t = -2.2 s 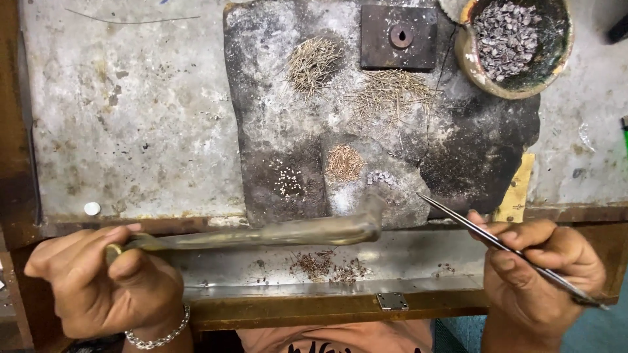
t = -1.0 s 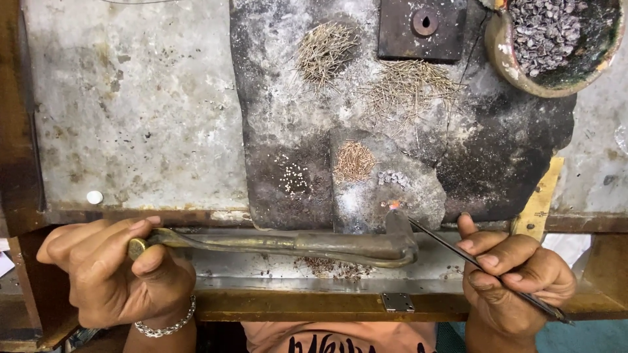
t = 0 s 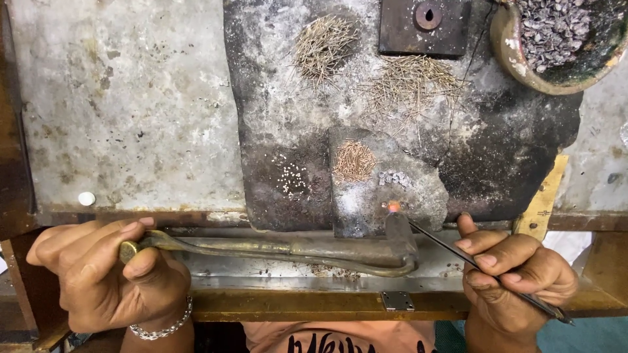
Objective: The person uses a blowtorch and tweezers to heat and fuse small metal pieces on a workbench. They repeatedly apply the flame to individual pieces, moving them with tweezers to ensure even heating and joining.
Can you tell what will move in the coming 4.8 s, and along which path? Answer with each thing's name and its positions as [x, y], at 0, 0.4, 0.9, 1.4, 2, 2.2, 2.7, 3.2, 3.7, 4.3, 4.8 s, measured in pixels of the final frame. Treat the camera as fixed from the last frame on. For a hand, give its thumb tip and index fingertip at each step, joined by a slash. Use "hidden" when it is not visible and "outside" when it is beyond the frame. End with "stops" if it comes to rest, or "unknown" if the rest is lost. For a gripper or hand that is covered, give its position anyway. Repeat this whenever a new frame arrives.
brass blowtorch: [280, 248] [279, 248] [278, 250] [239, 248] [219, 240] [219, 234] [211, 225] [210, 223] [213, 229] [207, 223] [204, 219]
steel tweezers: [489, 272] [489, 272] [489, 274] [485, 270] [491, 267] [491, 295] [441, 287] [443, 281] [516, 284] [560, 265] [570, 247]
left hand: [134, 255]/[139, 229] [137, 256]/[137, 230] [135, 258]/[137, 232] [76, 268]/[82, 247] [60, 273]/[67, 251] [50, 277]/[57, 254] [39, 273]/[47, 244] [44, 271]/[51, 245] [49, 274]/[53, 249] [63, 267]/[73, 245] [65, 261]/[72, 239]
right hand: [474, 283]/[507, 283] [475, 282]/[506, 284] [477, 284]/[507, 285] [481, 284]/[508, 285] [485, 286]/[522, 280] [471, 305]/[518, 304] [418, 281]/[449, 294] [454, 320]/[448, 290] [507, 316]/[548, 307] [566, 265]/[604, 275] [546, 257]/[601, 255]

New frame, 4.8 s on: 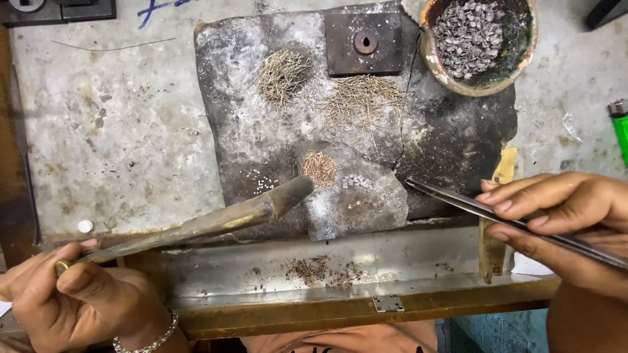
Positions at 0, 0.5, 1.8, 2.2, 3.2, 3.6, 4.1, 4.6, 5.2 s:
brass blowtorch: [191, 231] [194, 231] [261, 248] [261, 247] [264, 254] [268, 252] stops
steel tweezers: [518, 225] [519, 184] [461, 251] [461, 254] [460, 260] stops
left hand: [65, 272]/[72, 257] [66, 273]/[70, 258] [137, 268]/[133, 249] [136, 271]/[131, 251] [126, 267]/[131, 250] [136, 265]/[137, 244] [137, 266]/[139, 245] [137, 265]/[139, 246] [142, 266]/[137, 246]
right hand: [502, 237]/[542, 228] [517, 199]/[530, 187] [455, 257]/[483, 266] [455, 261]/[481, 271] [449, 269]/[476, 267] stops

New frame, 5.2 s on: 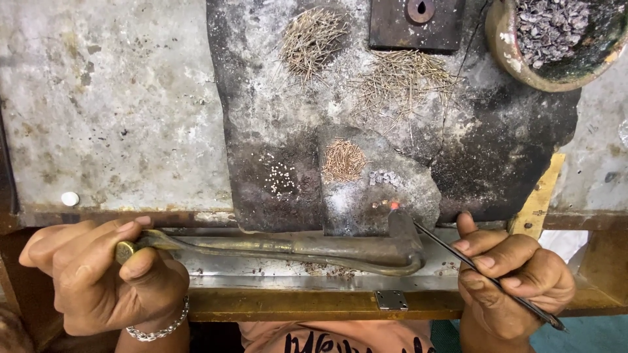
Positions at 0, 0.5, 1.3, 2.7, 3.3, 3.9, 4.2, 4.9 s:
brass blowtorch: [280, 247] [280, 248] [240, 253] [198, 245] [188, 252] [242, 248] [245, 247] [259, 247]
steel tweezers: [489, 275] [488, 273] [481, 271] [450, 283] [512, 272] [536, 262] [541, 248] [507, 271]
left hand: [138, 259]/[132, 231] [134, 255]/[130, 229] [76, 273]/[81, 247] [20, 284]/[33, 256] [8, 293]/[25, 259] [90, 273]/[94, 243] [85, 267]/[97, 244] [120, 269]/[117, 240]
right hand: [475, 283]/[509, 284] [476, 285]/[508, 284] [477, 286]/[510, 287] [434, 296]/[481, 303] [522, 308]/[562, 313] [537, 260]/[564, 265] [533, 243]/[565, 253] [491, 278]/[527, 284]

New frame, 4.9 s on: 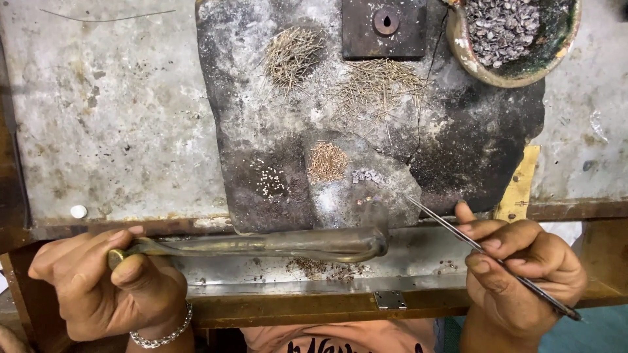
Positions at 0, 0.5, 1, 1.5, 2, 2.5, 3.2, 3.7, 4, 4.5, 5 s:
brass blowtorch: [255, 245] [270, 249] [269, 249] [272, 250] [271, 248] [230, 246] [225, 250] [225, 248] [223, 249] [226, 251] [233, 249]
steel tweezers: [493, 257] [494, 271] [484, 271] [484, 271] [484, 272] [473, 275] [461, 272] [469, 261] [435, 280] [435, 285] [444, 288]
left hand: [126, 265]/[123, 242] [128, 264]/[131, 241] [133, 266]/[128, 242] [136, 267]/[135, 242] [140, 264]/[135, 239] [80, 273]/[85, 253] [71, 274]/[78, 256] [74, 275]/[81, 256] [74, 274]/[82, 248] [70, 278]/[80, 250] [80, 273]/[91, 246]
right hand: [479, 266]/[510, 268] [481, 271]/[515, 282] [473, 287]/[500, 280] [468, 283]/[497, 280] [468, 285]/[497, 279] [462, 280]/[497, 283] [446, 274]/[480, 283] [455, 266]/[487, 264] [452, 313]/[450, 298] [439, 298]/[452, 307] [451, 312]/[449, 295]

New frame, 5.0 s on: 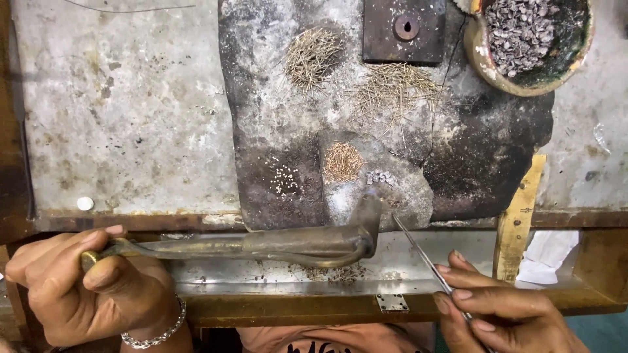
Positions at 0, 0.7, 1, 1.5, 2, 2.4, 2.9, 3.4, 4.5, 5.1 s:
brass blowtorch: [240, 245] [279, 247] [281, 247] [264, 250] [269, 237] [282, 237] [281, 253] [284, 251] [295, 249] [297, 251]
steel tweezers: [447, 288] [481, 267] [481, 271] [480, 274] [512, 280] [502, 279] [482, 268] [485, 275] stops
left hand: [88, 264]/[96, 238] [141, 259]/[141, 236] [143, 256]/[145, 233] [120, 259]/[122, 241] [143, 254]/[137, 233] [145, 257]/[140, 235] [138, 258]/[140, 238] [137, 258]/[141, 237] [157, 253]/[153, 231] [153, 253]/[154, 231]
right hand: [454, 311]/[453, 294] [469, 270]/[503, 289] [474, 283]/[502, 286] [463, 288]/[494, 291] [544, 321]/[556, 312] [539, 303]/[532, 294] [506, 290]/[506, 283] [514, 287]/[504, 281] [496, 292]/[505, 283] [490, 291]/[505, 284]

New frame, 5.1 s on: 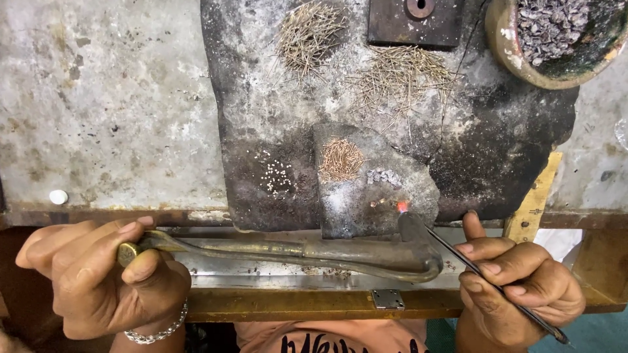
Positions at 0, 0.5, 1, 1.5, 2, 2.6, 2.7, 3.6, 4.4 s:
brass blowtorch: [292, 251] [292, 251] [292, 251] [293, 251] [291, 250] [287, 256] [276, 263] [218, 275] [264, 264]
left hand: [133, 255]/[137, 228] [134, 256]/[137, 227] [132, 254]/[132, 228] [137, 258]/[135, 228] [135, 258]/[135, 230] [125, 260]/[131, 235] [118, 273]/[114, 240] [45, 282]/[69, 244] [91, 264]/[98, 238]
right hand: [494, 295]/[512, 291] [521, 295]/[510, 290] [523, 296]/[509, 290] [531, 299]/[514, 289] [475, 299]/[513, 296] [476, 295]/[512, 296] [477, 286]/[510, 294] [478, 287]/[515, 301] [485, 285]/[520, 299]

